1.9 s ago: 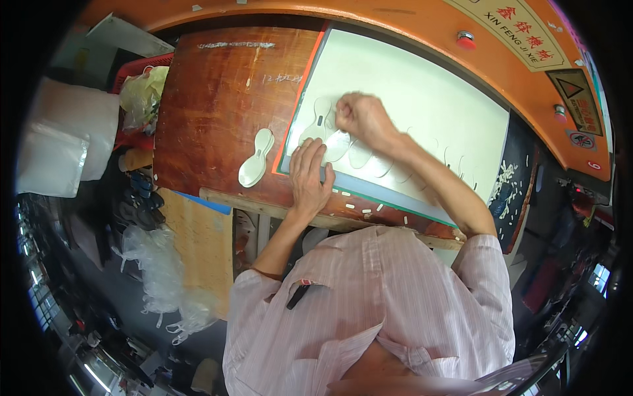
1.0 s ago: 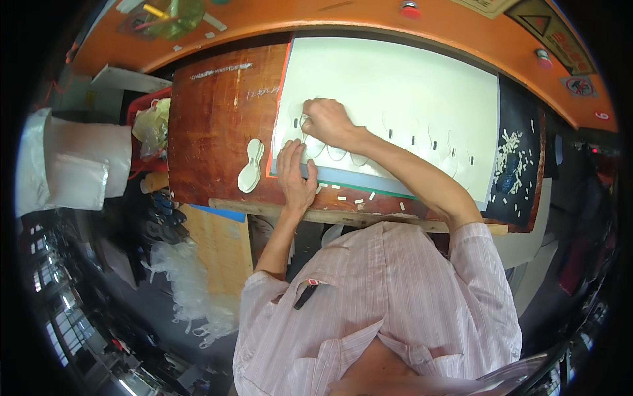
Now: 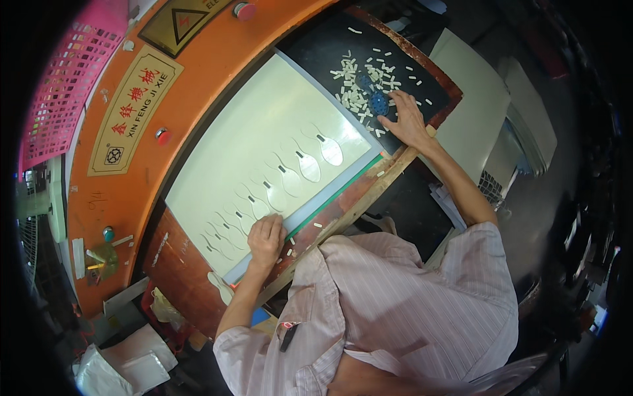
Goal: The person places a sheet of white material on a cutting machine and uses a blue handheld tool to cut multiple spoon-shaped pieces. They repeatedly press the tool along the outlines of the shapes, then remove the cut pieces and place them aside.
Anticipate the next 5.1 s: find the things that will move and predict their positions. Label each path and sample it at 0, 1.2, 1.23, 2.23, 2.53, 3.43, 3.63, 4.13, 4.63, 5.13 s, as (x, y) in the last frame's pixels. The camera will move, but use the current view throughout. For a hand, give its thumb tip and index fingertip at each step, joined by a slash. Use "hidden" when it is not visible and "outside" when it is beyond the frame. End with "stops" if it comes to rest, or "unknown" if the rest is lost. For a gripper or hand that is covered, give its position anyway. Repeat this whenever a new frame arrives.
blue spoon-shaped cutting die: (374, 96) (267, 186) (262, 191) (216, 229) (215, 231) (197, 206) (197, 206) (197, 206) (197, 206) (208, 220)
large white sheet: (265, 163) (260, 182) (259, 183) (242, 198) (242, 198) (259, 189) (265, 188) (265, 188) (251, 204) (210, 205)
left hand: (281, 225)/(279, 217) (228, 268)/(217, 260) (228, 267)/(217, 259) (234, 259)/(224, 252) (235, 264)/(225, 257) (224, 254)/(229, 257) (218, 252)/(224, 253) (214, 250)/(220, 252) (222, 258)/(224, 260) (206, 242)/(199, 231)
right hand: (379, 118)/(389, 94) (283, 168)/(271, 184) (277, 173)/(267, 189) (226, 250)/(212, 224) (223, 252)/(209, 227) (328, 69)/(328, 70) (352, 58)/(354, 53) (260, 230)/(261, 229) (228, 224)/(224, 214) (216, 241)/(201, 216)

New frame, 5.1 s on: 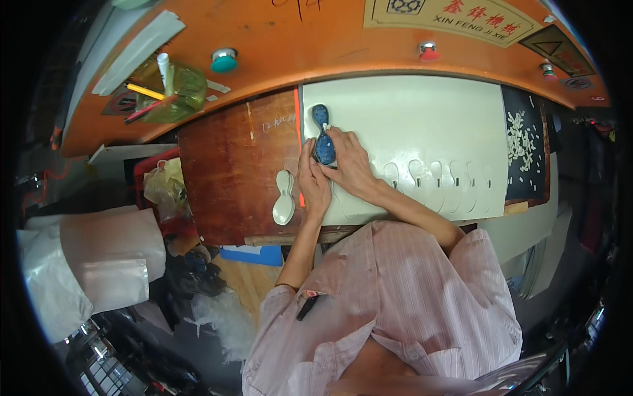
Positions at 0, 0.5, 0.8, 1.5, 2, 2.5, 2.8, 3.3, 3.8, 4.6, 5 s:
blue spoon-shaped cutting die: (323, 136) (345, 127) (336, 132) (346, 123) (347, 127) (350, 127) (352, 127) (352, 126) (352, 127) (349, 130) (353, 115)
left hand: (312, 157)/(308, 139) (325, 160)/(315, 143) (324, 149)/(315, 136) (322, 144)/(318, 133) (324, 144)/(321, 136) (323, 145)/(319, 136) (324, 144)/(319, 135) (323, 144)/(319, 135) (323, 146)/(319, 136) (321, 149)/(318, 140) (324, 209)/(326, 206)
right hand: (321, 164)/(330, 128) (351, 141)/(353, 121) (338, 153)/(344, 125) (338, 146)/(340, 123) (348, 145)/(346, 143) (355, 130)/(351, 114) (354, 129)/(356, 117) (356, 128)/(359, 122) (494, 121)/(500, 115) (354, 161)/(360, 129) (369, 145)/(378, 121)

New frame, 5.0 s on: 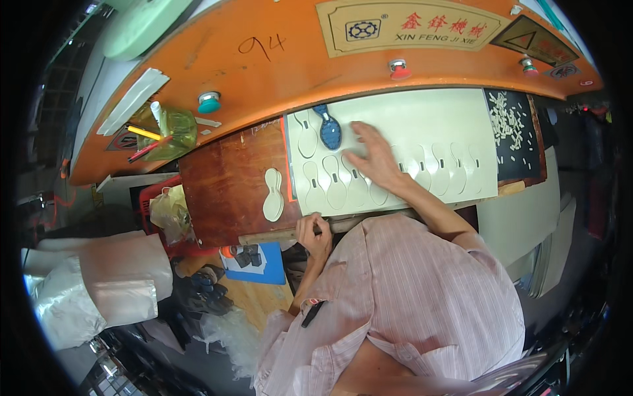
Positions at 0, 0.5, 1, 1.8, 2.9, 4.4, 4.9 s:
blue spoon-shaped cutting die: (327, 125) (327, 125) (327, 125) (327, 125) (353, 133) hidden (356, 112)
left hand: (318, 217)/(319, 215) (314, 193)/(315, 191) (306, 185)/(308, 184) (314, 184)/(306, 173) (315, 164)/(305, 149) (331, 185)/(333, 185) (342, 203)/(340, 201)
right hand: (350, 149)/(355, 125) (542, 117)/(536, 114) (410, 198)/(413, 195) (370, 178)/(374, 161) (354, 158)/(356, 125) (511, 178)/(509, 176) (506, 170)/(505, 169)

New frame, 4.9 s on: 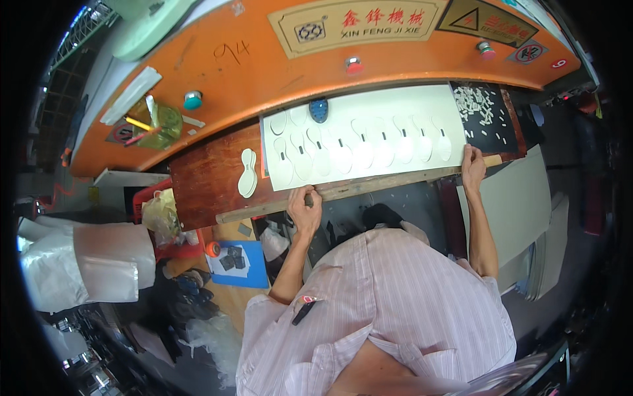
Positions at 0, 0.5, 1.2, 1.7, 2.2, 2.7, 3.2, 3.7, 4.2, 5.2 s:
blue spoon-shaped cutting die: (318, 109) (312, 125) (345, 100) (334, 116) (337, 104) (337, 104) (337, 104) (337, 104) (332, 113) (358, 111)
left hand: (312, 191)/(311, 189) (306, 138)/(291, 118) (312, 151)/(296, 131) (321, 202)/(323, 195) (320, 197)/(320, 194) (312, 176)/(313, 174) (307, 171)/(308, 170) (317, 188)/(317, 186) (323, 131)/(312, 109) (335, 138)/(315, 121)
right hand: (467, 144)/(468, 147) (312, 145)/(315, 115) (345, 119)/(355, 98) (337, 144)/(343, 115) (427, 88)/(426, 87) (497, 106)/(495, 108) (475, 149)/(475, 149) (470, 145)/(470, 147) (333, 135)/(336, 107) (364, 131)/(365, 105)

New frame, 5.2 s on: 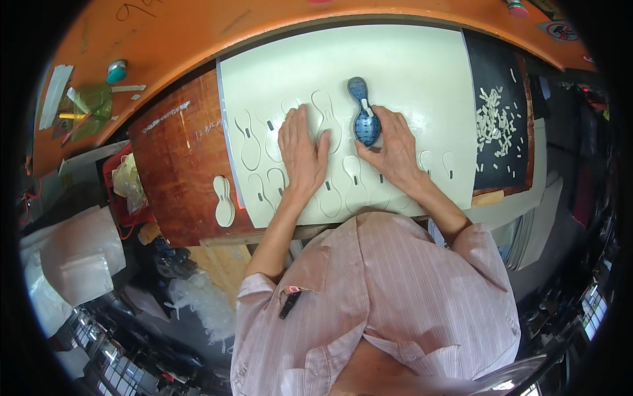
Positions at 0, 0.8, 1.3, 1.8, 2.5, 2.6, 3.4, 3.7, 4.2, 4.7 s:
large white sheet: (350, 121) (350, 121) (350, 121) (350, 121) (350, 121) (350, 121) (350, 121) (360, 130) (372, 151) (372, 151)
reddish-brown wooden sliding board: (178, 158) (178, 158) (178, 158) (178, 158) (178, 158) (178, 158) (178, 158) (175, 173) (175, 198) (175, 215)
left hand: (324, 135)/(302, 107) (329, 132)/(305, 106) (375, 141)/(352, 103) (375, 142)/(356, 104) (356, 137)/(349, 108) (341, 131)/(337, 105) (312, 218)/(317, 214) (308, 205)/(311, 202) (306, 192)/(307, 188) (300, 181)/(302, 178)
right hand: (363, 141)/(376, 106) (461, 72)/(465, 65) (368, 124)/(364, 97) (370, 116)/(377, 107) (477, 108)/(483, 101) (427, 126)/(441, 104) (354, 145)/(370, 109) (371, 136)/(387, 110) (545, 197)/(539, 186) (469, 194)/(470, 188)

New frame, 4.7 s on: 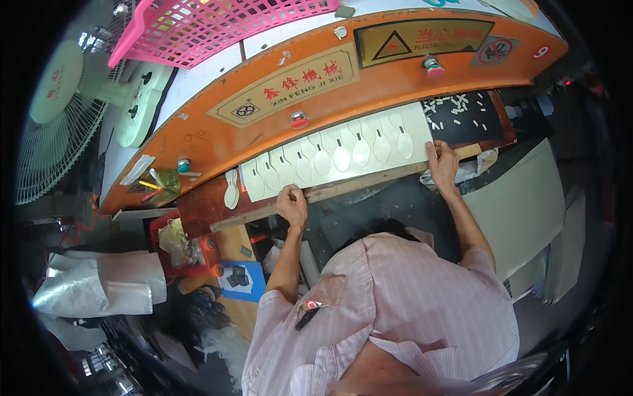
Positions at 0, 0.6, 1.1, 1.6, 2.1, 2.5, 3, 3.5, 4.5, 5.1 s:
blue spoon-shaped cutting die: (312, 118) (312, 118) (313, 118) (329, 99) (324, 105) (329, 106) hidden hidden (329, 107) (344, 94)
large white sheet: (335, 149) (327, 145) (325, 140) (325, 140) (331, 141) (331, 145) stops
reddish-brown wooden sliding board: (204, 207) (207, 198) (216, 187) (216, 187) (214, 196) (212, 200) (207, 203) (212, 201) stops
left hand: (294, 190)/(295, 188) (301, 196)/(298, 193) (312, 142)/(302, 123) (316, 142)/(303, 127) (324, 198)/(324, 194) (319, 191)/(320, 187) (313, 183)/(313, 181) (311, 179)/(311, 179) (330, 137)/(318, 118) (332, 135)/(318, 120)
right hand: (429, 143)/(434, 145) (420, 127)/(427, 124) (322, 142)/(323, 119) (342, 124)/(344, 103) (336, 133)/(336, 109) (398, 65)/(400, 68) (422, 118)/(423, 118) (423, 141)/(426, 141) (341, 135)/(340, 113) (360, 124)/(360, 101)

